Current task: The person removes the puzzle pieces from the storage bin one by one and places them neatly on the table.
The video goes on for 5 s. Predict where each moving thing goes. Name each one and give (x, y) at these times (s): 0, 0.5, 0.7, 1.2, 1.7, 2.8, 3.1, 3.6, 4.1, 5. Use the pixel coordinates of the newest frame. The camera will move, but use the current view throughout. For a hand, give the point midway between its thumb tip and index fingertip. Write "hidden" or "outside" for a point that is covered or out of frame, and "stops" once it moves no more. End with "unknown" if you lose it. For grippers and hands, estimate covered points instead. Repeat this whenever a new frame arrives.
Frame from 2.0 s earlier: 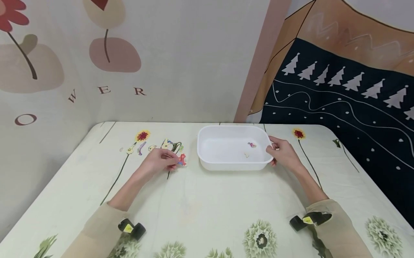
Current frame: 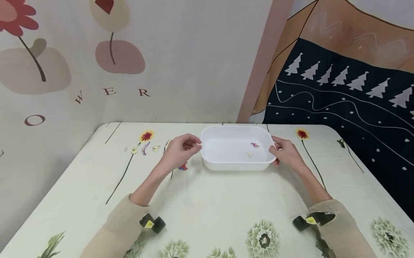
small pale green puzzle piece: (250, 156) (250, 156) (250, 156) (250, 156) (250, 156) hidden hidden (250, 149) (244, 145) (224, 138)
left hand: (195, 146) (218, 142) (228, 143) (244, 145) (246, 148) (245, 153) (247, 148) (248, 147) (241, 143) (220, 140)

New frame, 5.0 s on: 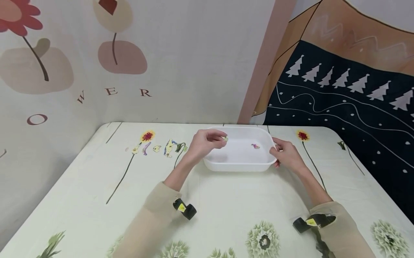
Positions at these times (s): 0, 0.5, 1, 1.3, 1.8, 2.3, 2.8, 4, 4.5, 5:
small pale green puzzle piece: (225, 139) (206, 140) (186, 149) (177, 157) (171, 164) (170, 167) stops
left hand: (220, 140) (201, 141) (180, 150) (171, 158) (166, 166) (164, 169) (163, 169) (175, 151) (199, 143) (221, 140)

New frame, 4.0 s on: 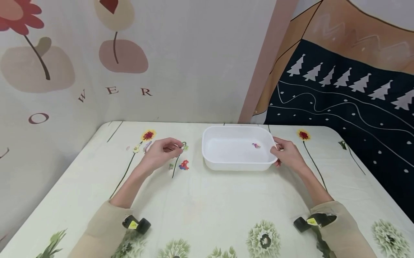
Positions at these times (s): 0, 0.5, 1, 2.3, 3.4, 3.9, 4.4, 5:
pink and purple puzzle piece: (256, 145) (256, 145) (256, 145) (256, 145) (260, 153) (260, 154) (260, 155) (251, 147)
left hand: (176, 150) (200, 142) (222, 140) (252, 140) (254, 153) (252, 152) (255, 155) (249, 143)

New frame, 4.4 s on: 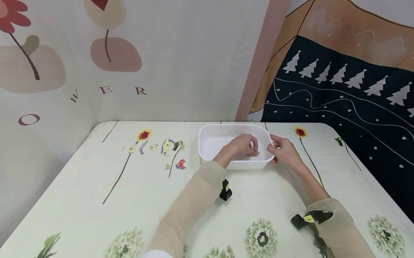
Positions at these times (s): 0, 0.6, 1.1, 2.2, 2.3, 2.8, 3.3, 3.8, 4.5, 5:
pink and purple puzzle piece: (257, 153) (248, 145) (238, 139) (190, 143) (184, 144) (163, 155) (157, 163) stops
left hand: (252, 154) (246, 141) (233, 135) (185, 142) (180, 144) (158, 156) (152, 164) (149, 163) (157, 151) (182, 144)

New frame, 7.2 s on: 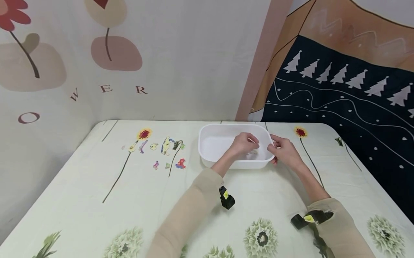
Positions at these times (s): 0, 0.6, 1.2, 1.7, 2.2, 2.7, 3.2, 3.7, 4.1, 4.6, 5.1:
small lilac puzzle piece with cream back: (255, 152) hidden hidden (255, 145) (251, 144) (241, 140) (225, 138) (196, 139) (175, 145) (156, 155) (146, 163)
left hand: (253, 145) (250, 155) (250, 155) (255, 147) (248, 141) (236, 138) (219, 136) (190, 137) (169, 143) (149, 155) (139, 163)

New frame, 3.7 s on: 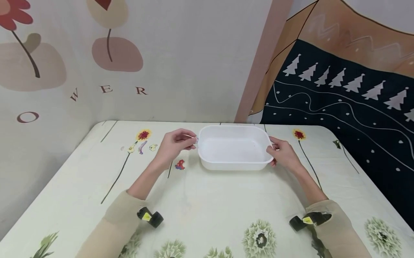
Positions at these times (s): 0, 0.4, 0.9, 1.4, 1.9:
small lilac puzzle piece with cream back: (195, 140) (175, 146) (156, 156) (145, 164) (143, 166)
left hand: (190, 138) (169, 144) (148, 156) (138, 164) (136, 167)

